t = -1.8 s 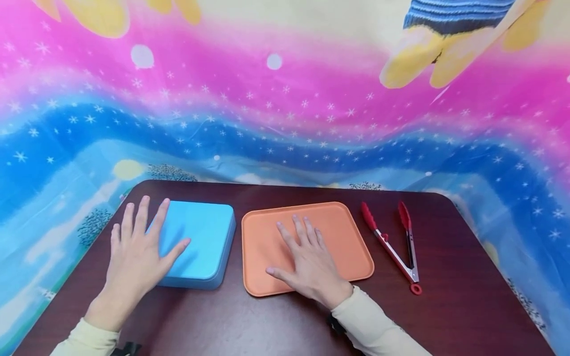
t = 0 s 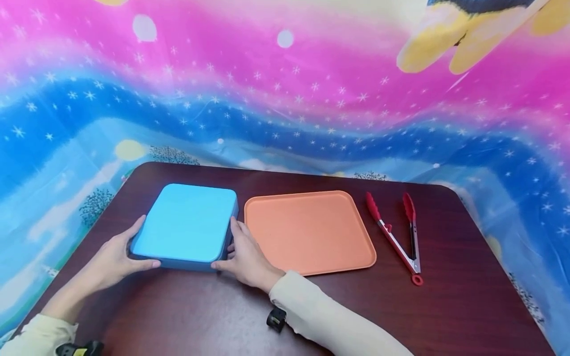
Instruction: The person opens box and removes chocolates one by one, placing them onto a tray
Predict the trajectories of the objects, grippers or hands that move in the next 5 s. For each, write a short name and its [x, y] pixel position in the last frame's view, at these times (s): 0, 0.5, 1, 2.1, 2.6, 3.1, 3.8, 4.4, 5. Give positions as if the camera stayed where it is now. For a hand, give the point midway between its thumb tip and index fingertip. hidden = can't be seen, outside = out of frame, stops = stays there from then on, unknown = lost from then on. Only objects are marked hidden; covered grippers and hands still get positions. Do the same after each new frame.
blue square box lid: [186, 222] [188, 223] [187, 222] [187, 221] [186, 221] [187, 219] [187, 215] [196, 207] [197, 204]
left hand: [154, 238] [156, 241] [154, 239] [156, 238] [156, 237] [155, 233] [156, 230] [165, 220] [164, 218]
right hand: [224, 241] [220, 241] [220, 242] [219, 241] [219, 241] [221, 235] [224, 233] [234, 225] [240, 224]

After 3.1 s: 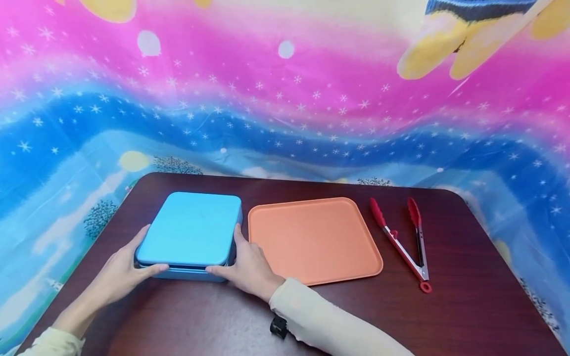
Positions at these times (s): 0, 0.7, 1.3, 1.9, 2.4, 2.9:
blue square box lid: [191, 228] [191, 224] [200, 215] [202, 213] [209, 215] [208, 216]
left hand: [159, 243] [160, 239] [169, 229] [168, 228] [170, 229] [158, 223]
right hand: [225, 243] [228, 242] [238, 234] [244, 232] [252, 230] [258, 227]

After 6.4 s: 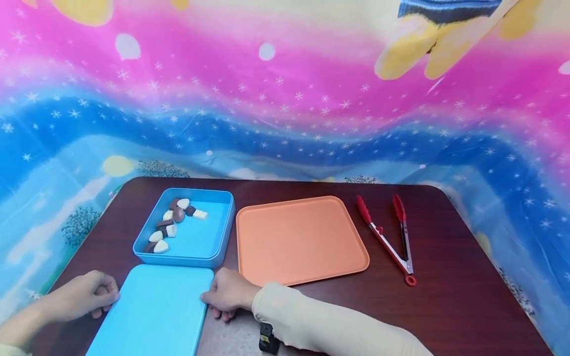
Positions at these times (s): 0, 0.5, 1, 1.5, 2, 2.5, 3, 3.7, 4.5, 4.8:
red and steel tongs: [393, 239] [393, 239] [393, 239] [393, 239] [393, 239] [393, 238] [392, 238] [398, 223] [334, 223] [314, 224]
right hand: [207, 309] [212, 300] [251, 281] [299, 261] [342, 244] [394, 228] [398, 241] [400, 229] [341, 228] [318, 228]

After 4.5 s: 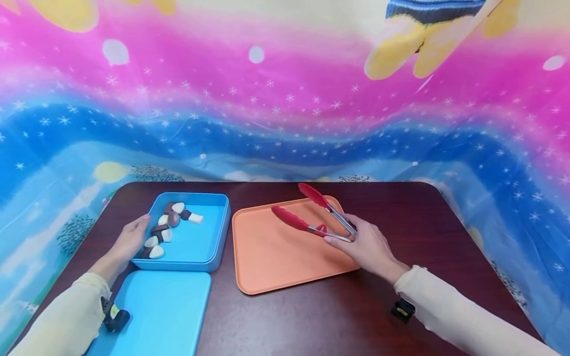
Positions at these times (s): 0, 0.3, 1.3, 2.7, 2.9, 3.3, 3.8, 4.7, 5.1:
red and steel tongs: [330, 222] [309, 224] [263, 226] [220, 220] [220, 218] [218, 219] [219, 218] [255, 211] [281, 222]
white rectangular chocolate: [196, 218] [196, 218] [196, 218] [196, 218] [196, 218] [196, 218] [192, 216] [219, 202] [246, 212]
right hand: [336, 227] [313, 228] [268, 232] [230, 227] [230, 231] [228, 230] [229, 228] [263, 217] [289, 232]

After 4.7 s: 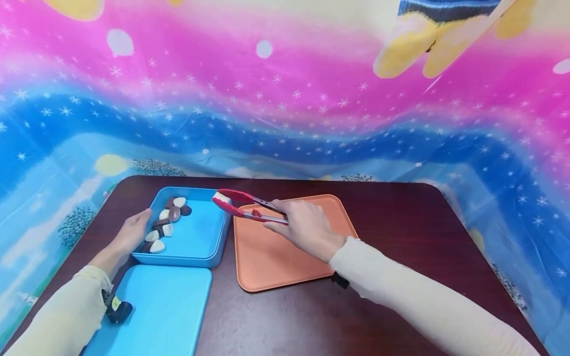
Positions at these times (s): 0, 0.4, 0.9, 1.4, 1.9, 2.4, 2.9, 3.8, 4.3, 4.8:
red and steel tongs: [260, 210] [286, 221] [285, 224] [283, 218] [273, 217] [256, 219] [243, 220] [219, 230] [207, 238] [197, 241]
white rectangular chocolate: [222, 199] [249, 209] [254, 215] stops
right hand: [267, 215] [292, 230] [294, 232] [290, 225] [278, 220] [262, 223] [250, 222] [225, 235] [211, 242] [208, 249]

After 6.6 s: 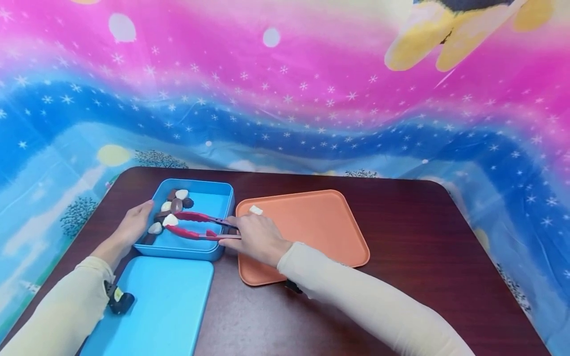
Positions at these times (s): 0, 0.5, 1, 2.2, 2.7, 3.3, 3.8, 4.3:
red and steel tongs: [216, 227] [224, 226] [244, 225] [315, 227] [333, 224] [335, 223] [325, 223] [300, 224]
white heart-shaped chocolate: [170, 221] [178, 215] [197, 213] [272, 209] [295, 206] stops
right hand: [225, 235] [235, 236] [253, 231] [326, 236] [344, 233] [346, 228] [334, 228] [307, 229]

